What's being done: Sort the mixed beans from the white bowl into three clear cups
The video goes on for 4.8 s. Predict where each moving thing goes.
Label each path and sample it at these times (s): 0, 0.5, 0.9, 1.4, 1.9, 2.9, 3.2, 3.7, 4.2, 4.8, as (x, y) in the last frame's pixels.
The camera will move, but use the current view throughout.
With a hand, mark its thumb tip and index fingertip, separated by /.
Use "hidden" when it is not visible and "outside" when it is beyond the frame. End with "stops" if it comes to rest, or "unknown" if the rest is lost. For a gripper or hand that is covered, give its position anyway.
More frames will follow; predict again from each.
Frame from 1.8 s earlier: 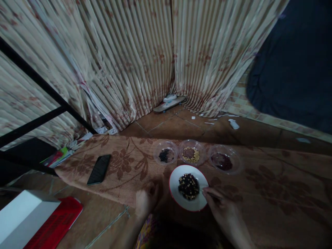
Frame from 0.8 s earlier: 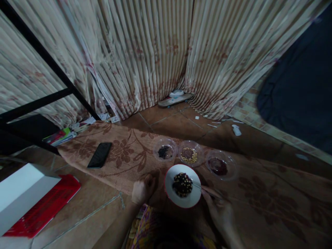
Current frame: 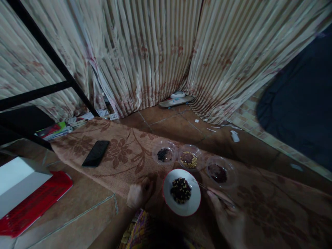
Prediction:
metal tweezers: (214, 194) (221, 179) (208, 205) (207, 202) (208, 203) (210, 204) (207, 201) (206, 200) (205, 185) (202, 179)
right hand: (210, 193)/(207, 190) (214, 177)/(214, 173) (206, 206)/(205, 204) (204, 205)/(202, 202) (205, 205)/(202, 203) (207, 205)/(205, 201) (205, 204)/(201, 198) (204, 203)/(200, 198) (200, 185)/(198, 181) (195, 179)/(196, 175)

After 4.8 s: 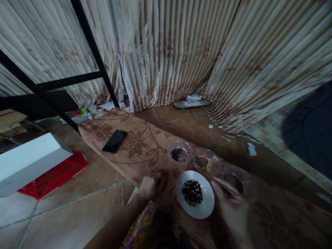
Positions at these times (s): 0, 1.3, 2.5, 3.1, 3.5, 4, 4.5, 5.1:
metal tweezers: (220, 185) (221, 216) (219, 219) (221, 217) (222, 218) (219, 217) (220, 217) (223, 213)
right hand: (213, 183)/(213, 180) (218, 218)/(214, 213) (215, 220)/(212, 214) (217, 218)/(214, 214) (217, 218)/(214, 213) (216, 217)/(212, 213) (216, 218)/(213, 213) (221, 213)/(219, 212)

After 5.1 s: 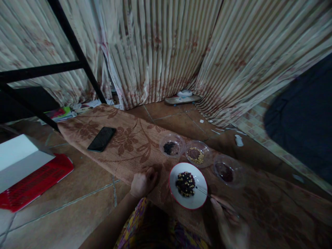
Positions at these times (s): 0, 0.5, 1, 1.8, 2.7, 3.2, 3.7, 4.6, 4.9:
metal tweezers: (215, 201) (197, 158) (218, 197) (213, 202) (213, 201) (223, 175) (218, 192) (207, 193) (207, 193)
right hand: (213, 201)/(211, 200) (190, 155)/(189, 154) (214, 197)/(214, 194) (208, 202)/(205, 198) (209, 202)/(206, 199) (219, 173)/(215, 171) (214, 190)/(212, 186) (204, 193)/(200, 189) (203, 193)/(199, 188)

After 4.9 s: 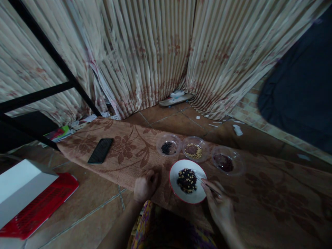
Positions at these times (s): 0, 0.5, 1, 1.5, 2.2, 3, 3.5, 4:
metal tweezers: (207, 185) (207, 185) (208, 185) (209, 181) (208, 185) (209, 184) (208, 185) (216, 162)
right hand: (204, 186)/(200, 182) (203, 187)/(199, 182) (204, 186)/(201, 182) (206, 182)/(203, 178) (205, 185)/(201, 182) (205, 185)/(202, 183) (205, 185)/(202, 182) (213, 162)/(210, 161)

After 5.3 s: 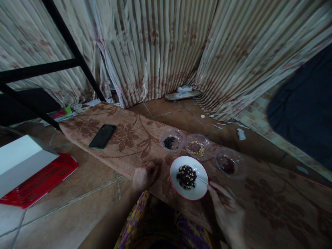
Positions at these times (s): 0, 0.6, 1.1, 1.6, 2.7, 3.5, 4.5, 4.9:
metal tweezers: (213, 187) (213, 188) (260, 182) (222, 188) (213, 186) (258, 185) (209, 185) (216, 181)
right hand: (210, 188)/(209, 185) (210, 188)/(209, 186) (252, 176)/(253, 176) (220, 188)/(220, 186) (208, 187)/(207, 185) (248, 178)/(248, 179) (206, 185)/(204, 183) (214, 181)/(214, 180)

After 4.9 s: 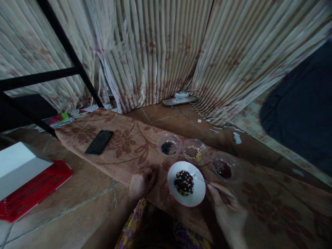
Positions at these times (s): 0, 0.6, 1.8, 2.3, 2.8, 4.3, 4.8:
metal tweezers: (213, 187) (221, 177) (205, 188) (207, 188) (222, 168) hidden hidden
left hand: (154, 174)/(150, 180) (154, 173)/(151, 179) (154, 174)/(150, 180) (154, 174)/(150, 180) (154, 174)/(151, 180) (192, 175)/(187, 173) (188, 174)/(185, 173)
right hand: (210, 186)/(211, 185) (217, 175)/(217, 176) (202, 188)/(201, 187) (204, 188)/(203, 187) (217, 164)/(217, 163) (228, 218)/(223, 210) (221, 219)/(216, 213)

